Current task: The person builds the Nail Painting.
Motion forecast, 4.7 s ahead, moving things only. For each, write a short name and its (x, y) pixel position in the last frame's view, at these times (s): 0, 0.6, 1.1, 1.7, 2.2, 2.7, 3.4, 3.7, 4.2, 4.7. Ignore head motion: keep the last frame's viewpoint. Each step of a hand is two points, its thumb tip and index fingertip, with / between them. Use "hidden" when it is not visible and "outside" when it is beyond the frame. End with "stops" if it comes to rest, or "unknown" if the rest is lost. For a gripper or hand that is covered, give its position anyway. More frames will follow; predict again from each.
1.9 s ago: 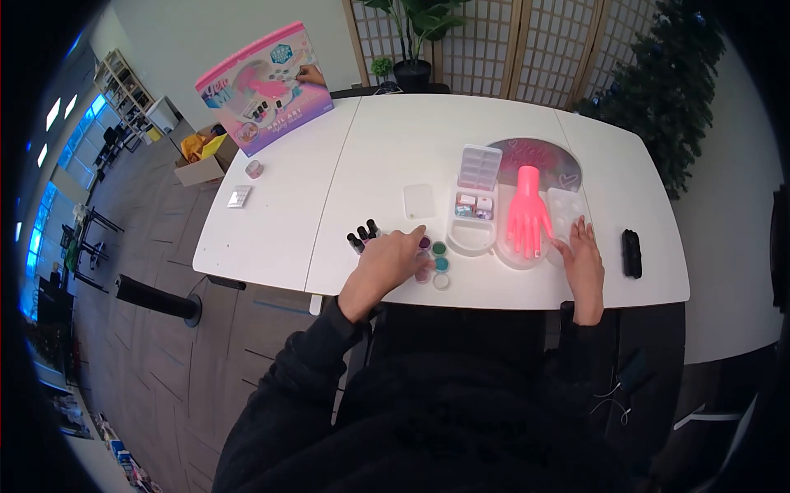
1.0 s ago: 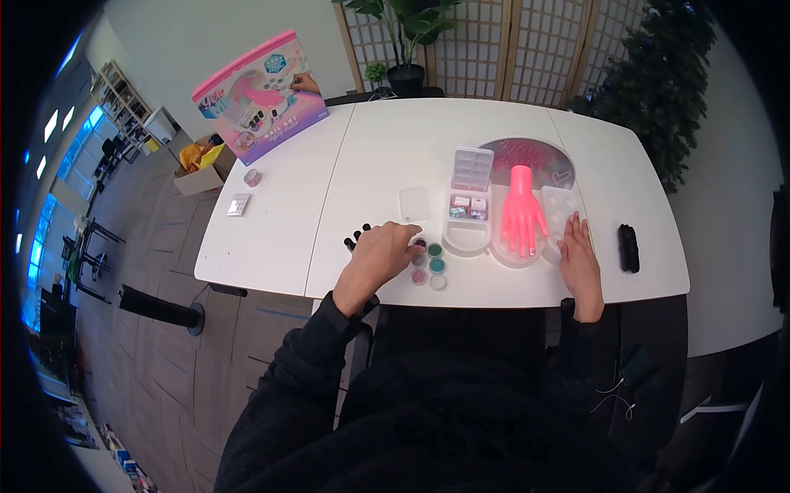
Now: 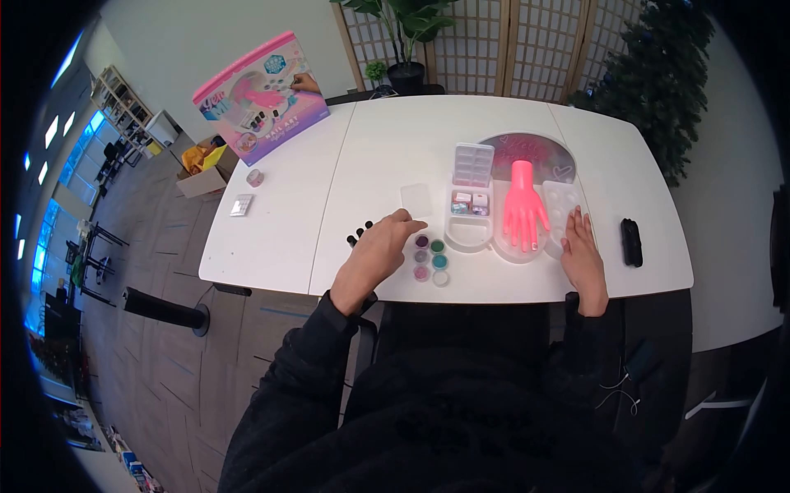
purple nail polish bottle: (352, 240) (352, 240) (352, 240) (352, 240) (352, 240) (352, 240) (351, 239) (341, 229) (413, 219) (457, 219)
left hand: (392, 238)/(421, 223) (404, 250)/(416, 235) (409, 247)/(421, 232) (413, 250)/(421, 240) (420, 246)/(425, 232) (417, 247)/(420, 235) (351, 237)/(351, 226) (338, 226)/(340, 215) (408, 218)/(415, 202) (454, 219)/(460, 207)

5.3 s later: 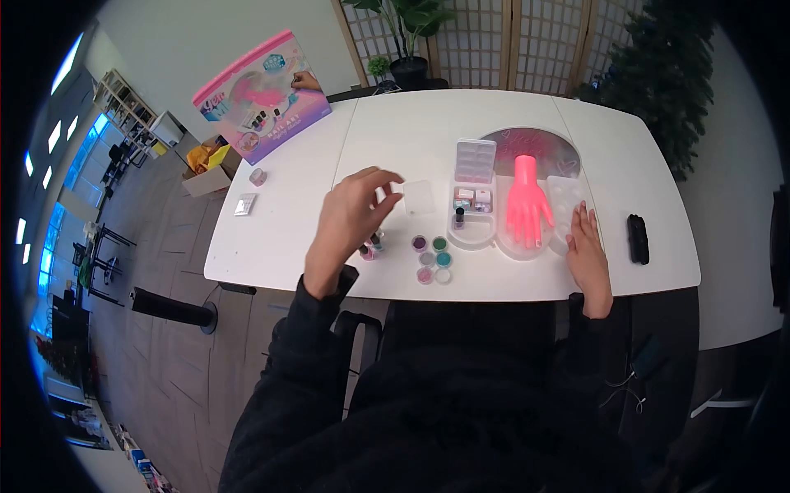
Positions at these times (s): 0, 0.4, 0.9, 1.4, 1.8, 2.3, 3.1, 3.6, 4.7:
dark pink nail polish bottle: hidden (363, 231) (366, 211) (453, 226) (473, 214) stops
silver nail polish bottle: (373, 226) (373, 226) (373, 226) (373, 226) (373, 226) (373, 226) (374, 230) (402, 205) (481, 217)
left hand: (398, 198)/(400, 183) (361, 234)/(358, 223) (361, 209)/(355, 203) (444, 221)/(444, 214) (470, 212)/(476, 200) (445, 214)/(453, 195) (370, 231)/(371, 218) (399, 201)/(405, 189) (376, 241)/(377, 216)

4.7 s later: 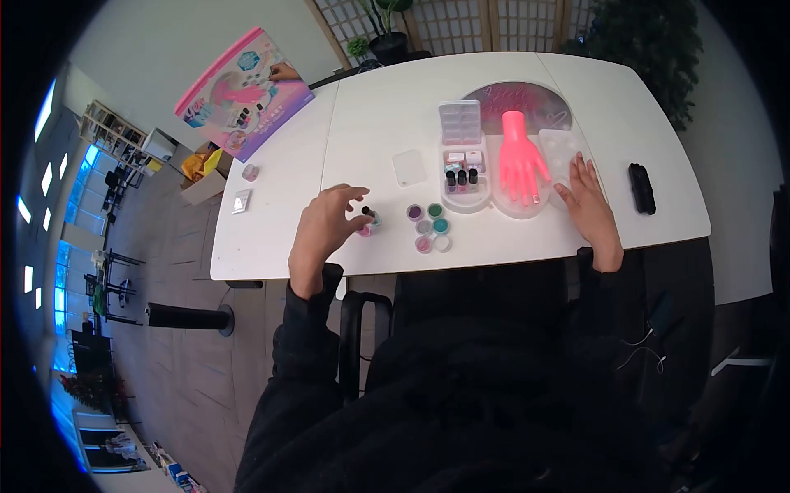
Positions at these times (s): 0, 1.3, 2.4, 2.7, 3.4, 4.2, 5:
light pink nail polish bottle: (364, 229) (461, 191) hidden hidden (457, 192) stops
teal nail polish bottle: (370, 218) (370, 218) (475, 188) (474, 188) (468, 191) stops
purple glitter jar: (415, 212) hidden hidden hidden (413, 210) (489, 158) (553, 137)
left hand: (369, 216)/(367, 191) (457, 195)/(464, 186) (472, 186)/(475, 174) (470, 189)/(476, 177) (408, 215)/(414, 201) (493, 159)/(482, 142) (424, 140)/(423, 131)
right hand: (556, 182)/(574, 157) (556, 182)/(574, 158) (555, 183)/(574, 158) (555, 183)/(574, 158) (555, 184)/(575, 157) (496, 183)/(493, 148) (553, 143)/(546, 128)

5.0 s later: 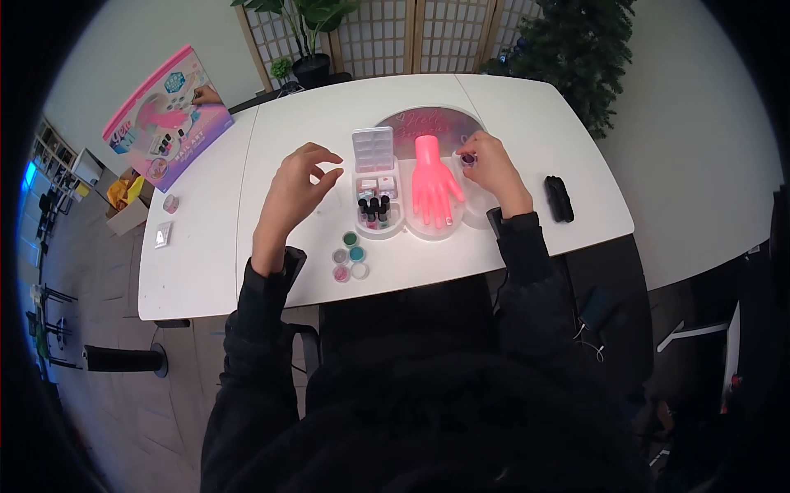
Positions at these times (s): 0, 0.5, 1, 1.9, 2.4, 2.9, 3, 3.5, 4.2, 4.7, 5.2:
green glitter jar: (349, 239) (349, 239) (351, 236) (393, 214) (412, 216) (493, 173) (491, 172) (487, 162) stops
silver glitter jar: (339, 256) (339, 256) (339, 256) (339, 256) (339, 256) (339, 256) (339, 256) (339, 256) (339, 256) (334, 247) (329, 234)
left hand: (338, 169)/(336, 160) (327, 181)/(325, 173) (351, 240)/(344, 228) (397, 229)/(399, 195) (413, 229)/(415, 196) (375, 224)/(380, 205) (365, 221)/(369, 208) (341, 215)/(343, 208) (331, 260)/(340, 247) (331, 252)/(335, 241) (327, 243)/(332, 225)
right hand: (467, 164)/(461, 150) (467, 162)/(465, 150) (469, 165)/(471, 153) (403, 221)/(401, 190) (407, 223)/(410, 193) (491, 173)/(493, 159) (490, 172)/(492, 158) (487, 164)/(489, 152) (477, 171)/(478, 153) (435, 208)/(427, 196) (415, 223)/(407, 214)

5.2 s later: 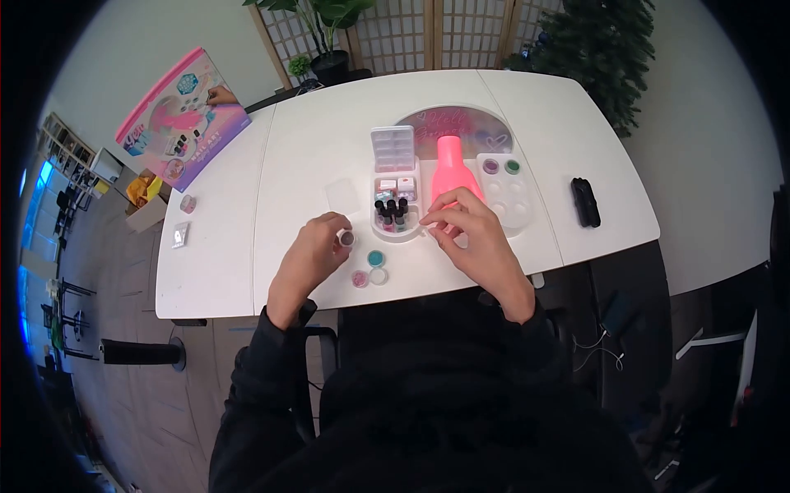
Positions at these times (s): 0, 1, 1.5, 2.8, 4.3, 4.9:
silver glitter jar: (347, 238) (346, 249) (352, 250) (500, 187) stops
teal glitter jar: (375, 259) (374, 258) (390, 256) (391, 254) (392, 252) (409, 245)
left hand: (345, 248)/(350, 228) (347, 258)/(356, 238) (355, 259)/(358, 238) (355, 277)/(351, 254) (393, 259)/(381, 244) (402, 258)/(402, 237)
right hand: (435, 229)/(427, 220) (396, 269)/(380, 259) (407, 261)/(390, 246) (501, 191)/(500, 171) (500, 187)/(501, 182) (464, 209)/(469, 193)

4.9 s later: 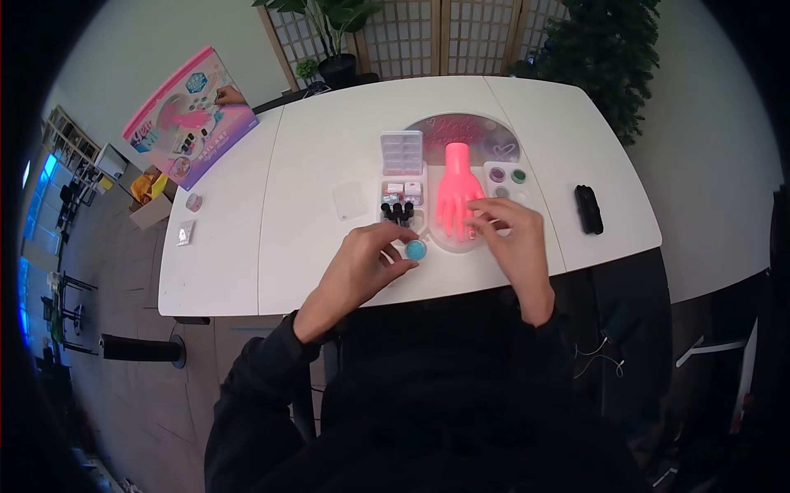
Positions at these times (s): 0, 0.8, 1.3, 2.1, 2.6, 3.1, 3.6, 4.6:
teal glitter jar: (416, 249) (529, 199) (522, 194) stops
pink glitter jar: (365, 281) (365, 281) (365, 281) (375, 270) (383, 269) (500, 234) hidden hidden
white glitter jar: (384, 278) (384, 278) (384, 278) (391, 270) (411, 267) (534, 219) (528, 216) (528, 215)
left hand: (409, 261)/(409, 240) (374, 278)/(381, 258) (370, 293)/(373, 257) (375, 275)/(377, 262) (383, 276)/(389, 264) (501, 237)/(504, 218) (502, 217)/(507, 207) (502, 214)/(500, 208)
right hand: (470, 215)/(475, 198) (529, 199)/(531, 183) (524, 200)/(525, 186) (411, 280)/(399, 267) (418, 274)/(410, 255) (534, 223)/(534, 205) (529, 221)/(531, 203) (537, 217)/(527, 201)

